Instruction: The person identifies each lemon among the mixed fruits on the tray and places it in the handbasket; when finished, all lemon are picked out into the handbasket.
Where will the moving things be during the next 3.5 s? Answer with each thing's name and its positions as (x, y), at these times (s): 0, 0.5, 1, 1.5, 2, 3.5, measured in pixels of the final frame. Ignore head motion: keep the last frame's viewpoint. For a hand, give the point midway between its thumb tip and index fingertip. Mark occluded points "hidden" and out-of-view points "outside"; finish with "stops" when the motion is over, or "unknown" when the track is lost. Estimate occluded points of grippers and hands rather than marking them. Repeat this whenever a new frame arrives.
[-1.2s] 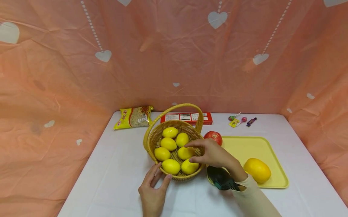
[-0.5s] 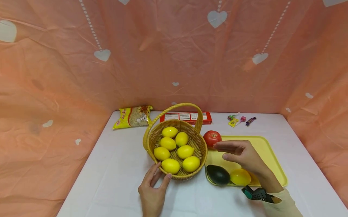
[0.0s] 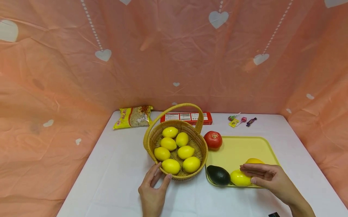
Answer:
yellow lemon: (240, 178) (240, 178) (240, 178) (241, 173) (216, 162) (187, 167)
large yellow-orange citrus fruit: (255, 167) (255, 161) (245, 145) stops
right hand: (245, 172) (249, 176) (239, 175) (241, 170) (217, 161) (182, 165)

